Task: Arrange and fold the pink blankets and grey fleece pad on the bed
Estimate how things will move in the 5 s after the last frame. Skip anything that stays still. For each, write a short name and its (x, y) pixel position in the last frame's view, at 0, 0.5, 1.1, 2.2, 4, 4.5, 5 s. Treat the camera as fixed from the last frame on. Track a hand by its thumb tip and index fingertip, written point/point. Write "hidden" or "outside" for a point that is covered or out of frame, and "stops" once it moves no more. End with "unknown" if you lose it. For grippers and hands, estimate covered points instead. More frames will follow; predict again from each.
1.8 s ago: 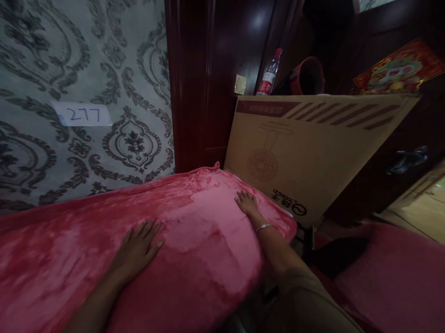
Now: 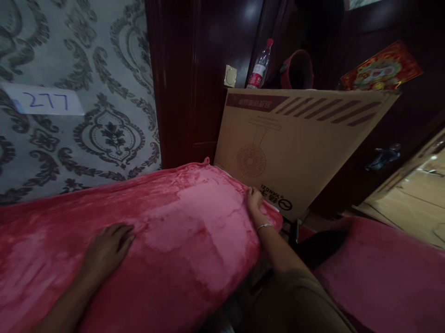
pink plush blanket: (136, 248) (138, 241) (142, 241) (85, 293) (22, 284) (10, 316) outside
right hand: (251, 189)/(247, 190) (238, 183)/(236, 181) (237, 171)/(238, 174) (258, 158)/(254, 157) (250, 182)/(250, 180) unknown

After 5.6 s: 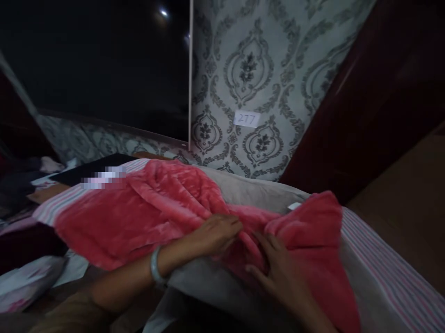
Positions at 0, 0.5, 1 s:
left hand: (236, 234)/(235, 236) (176, 197)/(186, 194) (159, 197)/(166, 196)
right hand: (251, 260)/(252, 236) (247, 251)/(240, 239) (248, 250)/(239, 235)

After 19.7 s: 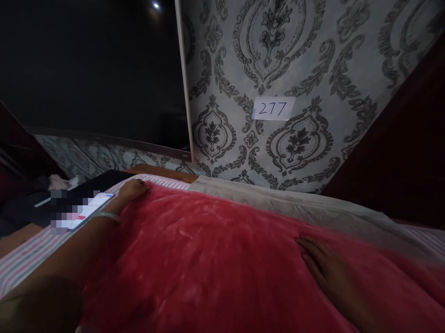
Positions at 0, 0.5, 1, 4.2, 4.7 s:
pink plush blanket: (233, 268) (234, 276) (238, 281) stops
left hand: (149, 186)/(144, 186) (136, 194)/(131, 198) unknown
right hand: (303, 254)/(294, 241) (303, 252)/(293, 240) (303, 251)/(293, 240) outside outside

